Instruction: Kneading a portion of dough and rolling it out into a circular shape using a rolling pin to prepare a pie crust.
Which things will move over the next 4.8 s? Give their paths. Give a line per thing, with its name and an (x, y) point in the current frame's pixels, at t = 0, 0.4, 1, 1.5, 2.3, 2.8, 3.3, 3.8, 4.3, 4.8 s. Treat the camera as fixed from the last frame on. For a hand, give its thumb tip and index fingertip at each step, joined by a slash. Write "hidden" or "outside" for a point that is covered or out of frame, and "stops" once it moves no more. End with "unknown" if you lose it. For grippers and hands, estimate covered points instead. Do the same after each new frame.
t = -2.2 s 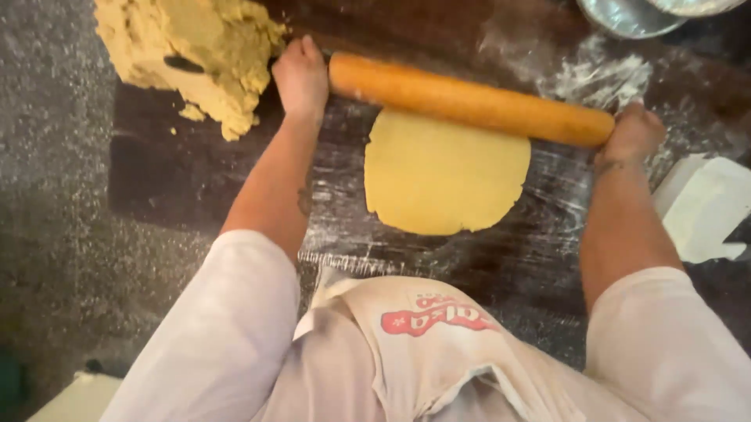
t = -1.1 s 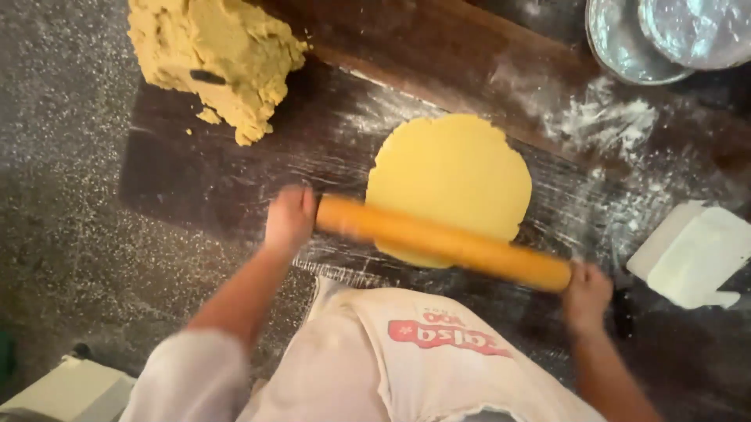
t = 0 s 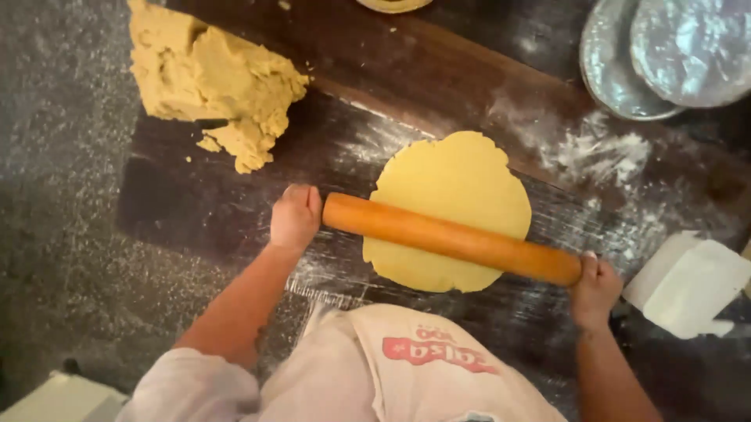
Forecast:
wooden rolling pin: (452, 239) (447, 241) (451, 199) (430, 297) (583, 303) (577, 295) (465, 267) (449, 264) (474, 211) (476, 208)
round sheet of yellow dough: (447, 211) (447, 211) (447, 211) (447, 211) (451, 221) (383, 233) (459, 221) stops
left hand: (313, 191)/(309, 206) (309, 191)/(310, 201) (307, 151)/(310, 153) (297, 246)/(293, 263) (425, 162)/(425, 160) (327, 253)/(329, 249) (350, 256)/(353, 254) (331, 187)/(329, 197) (362, 111)/(356, 118) (365, 108)/(355, 121)
right hand: (592, 254)/(583, 280) (585, 253)/(578, 268) (586, 234)/(587, 242) (558, 309)/(553, 328) (557, 300)/(592, 297) (552, 298)/(587, 296) (441, 278)/(452, 249) (571, 308)/(561, 313) (603, 256)/(592, 267) (605, 257)/(591, 272)

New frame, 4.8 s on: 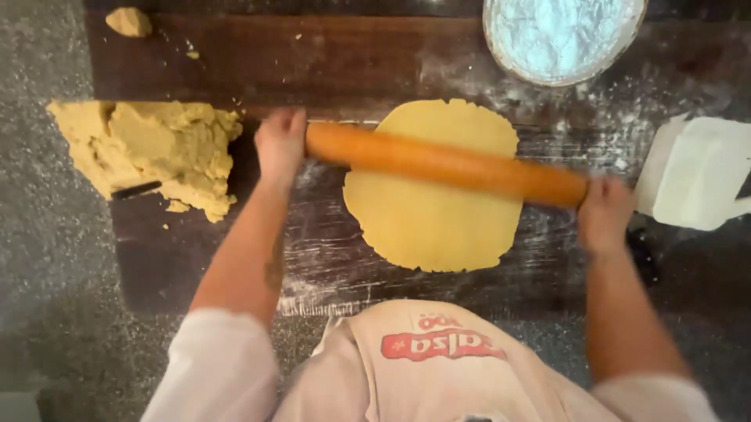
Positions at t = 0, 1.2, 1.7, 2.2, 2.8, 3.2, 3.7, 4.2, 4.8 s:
wooden rolling pin: (446, 165) (429, 239) (441, 177) (422, 284) (508, 270) (581, 254) (602, 243) stops
round sheet of yellow dough: (435, 185) (435, 185) (435, 185) (435, 185) (435, 185) (435, 185) (439, 191) (417, 190) (421, 192)
left hand: (299, 107)/(298, 123) (287, 181)/(285, 196) (288, 134)/(296, 145) (285, 249)/(289, 248) (395, 221)/(386, 185) (420, 211)/(418, 201) (421, 121)/(423, 121) (367, 160)/(362, 154) (347, 193)/(348, 192)
right hand: (598, 168)/(590, 188) (574, 235)/(569, 253) (595, 180)/(587, 197) (560, 274)/(556, 273) (487, 290)/(517, 249) (551, 253)/(595, 247) (502, 246)/(512, 240) (480, 235)/(484, 227) (485, 188)/(486, 177)

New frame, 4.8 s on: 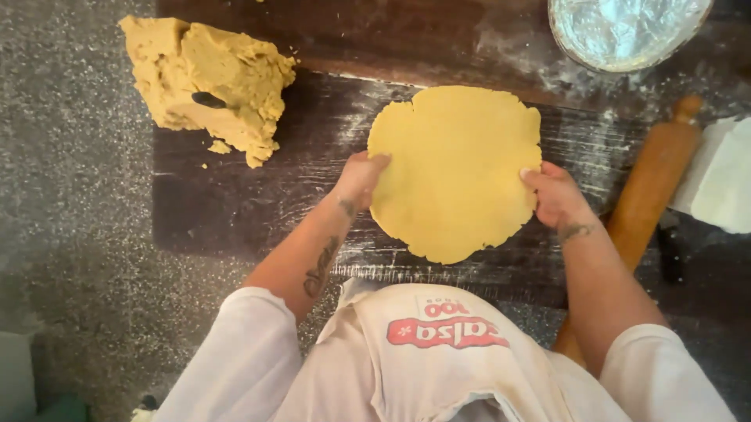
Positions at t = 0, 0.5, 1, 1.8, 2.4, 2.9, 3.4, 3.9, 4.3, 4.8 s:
wooden rolling pin: (628, 234) (635, 245) (509, 228) (462, 111) (462, 152) (464, 144) (468, 119) (462, 147) (460, 178) (454, 229)
left hand: (388, 155)/(387, 157) (391, 230)/(392, 229) (326, 153)/(338, 152) (308, 83)/(315, 101) (318, 128)/(323, 145) (315, 111)/(319, 125) (314, 79)/(319, 95) (314, 111)/(320, 130) (315, 159)/(320, 171) (315, 199)/(314, 206)
right hand: (522, 172)/(523, 163) (601, 236)/(650, 227) (505, 254)/(519, 196) (624, 94)/(613, 109) (615, 141)/(608, 165) (619, 135)/(612, 144) (618, 103)/(612, 127) (614, 141)/(605, 154) (613, 165)/(608, 187) (597, 209)/(590, 225)

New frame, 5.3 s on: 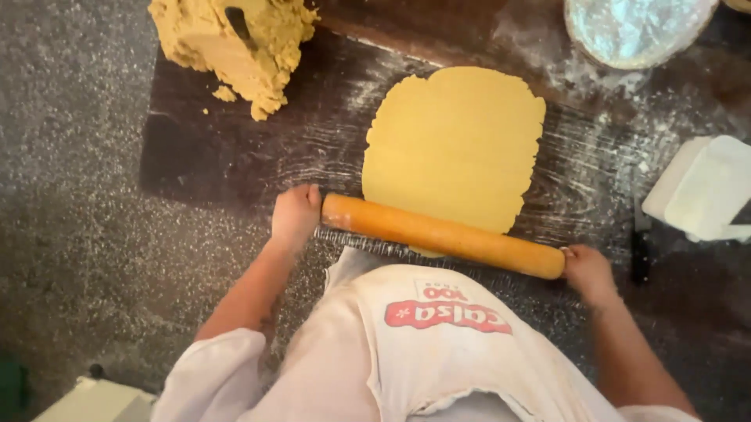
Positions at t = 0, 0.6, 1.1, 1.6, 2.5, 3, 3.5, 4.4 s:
wooden rolling pin: (442, 236) (568, 247) (596, 232) (611, 232) (611, 232) (609, 241) (540, 221) (503, 78)
round sheet of yellow dough: (453, 158) (453, 158) (449, 166) (449, 167) (435, 165) (445, 161) stops
left hand: (313, 193)/(312, 210) (442, 275)/(462, 235) (428, 100)/(426, 80) (441, 102)/(439, 93) (382, 152)/(375, 154) (378, 157)/(375, 156) (360, 122)/(364, 114) outside/(355, 16)
right hand: (565, 251)/(560, 265) (534, 251)/(567, 249) (552, 231)/(581, 221) (500, 228)/(498, 219) (517, 176)/(519, 166) (569, 225)/(605, 217) (519, 231)/(547, 189) (658, 95)/(638, 109)

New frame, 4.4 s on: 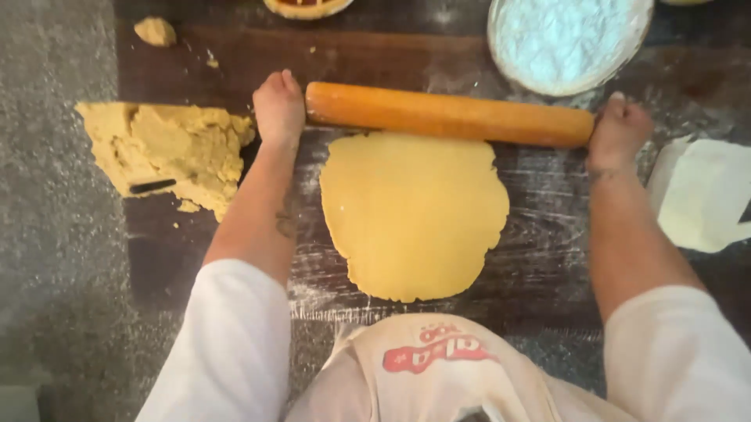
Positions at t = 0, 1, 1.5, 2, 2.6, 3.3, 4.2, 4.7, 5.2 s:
wooden rolling pin: (449, 116) (438, 281) (569, 272) (594, 263) (616, 263) stops
round sheet of yellow dough: (413, 213) (413, 213) (413, 213) (413, 213) (410, 215) (360, 202) (334, 213) (314, 232) (388, 220)
foil pie tin: (569, 32) (569, 32) (569, 32) (569, 32) (569, 32) (569, 32) outside (467, 202) (418, 219)
left hand: (282, 71)/(288, 93) (304, 242)/(307, 245) (437, 316)/(449, 273) (438, 275)/(442, 227) (371, 231)/(358, 201) (368, 161)/(403, 139) (378, 132)/(370, 123) (342, 156)/(350, 172) (448, 208)/(448, 180)
right hand: (624, 92)/(606, 109) (561, 278)/(565, 273) (538, 277)/(572, 255) (560, 250)/(597, 231) (495, 212)/(493, 202) (386, 223)/(380, 187) (718, 20)/(727, 2) (530, 214)/(528, 197) (477, 224)/(473, 211)

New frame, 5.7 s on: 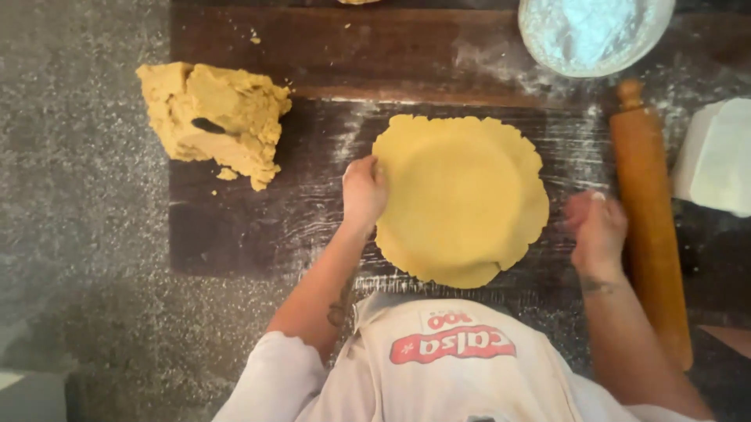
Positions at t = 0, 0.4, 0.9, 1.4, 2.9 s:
round sheet of yellow dough: (459, 199) (457, 204) (438, 203) (431, 197) (433, 188)
foil pie tin: (455, 202) (454, 204) (443, 205) (439, 199) (441, 189)
left hand: (379, 173)/(377, 165) (372, 156)/(382, 150) (337, 138)/(388, 147) (343, 122)/(395, 137) (343, 117)/(387, 126)
right hand: (590, 195)/(570, 190) (400, 211)/(415, 167) (398, 234)/(393, 192) (404, 226)/(395, 189) (390, 203)/(387, 166)

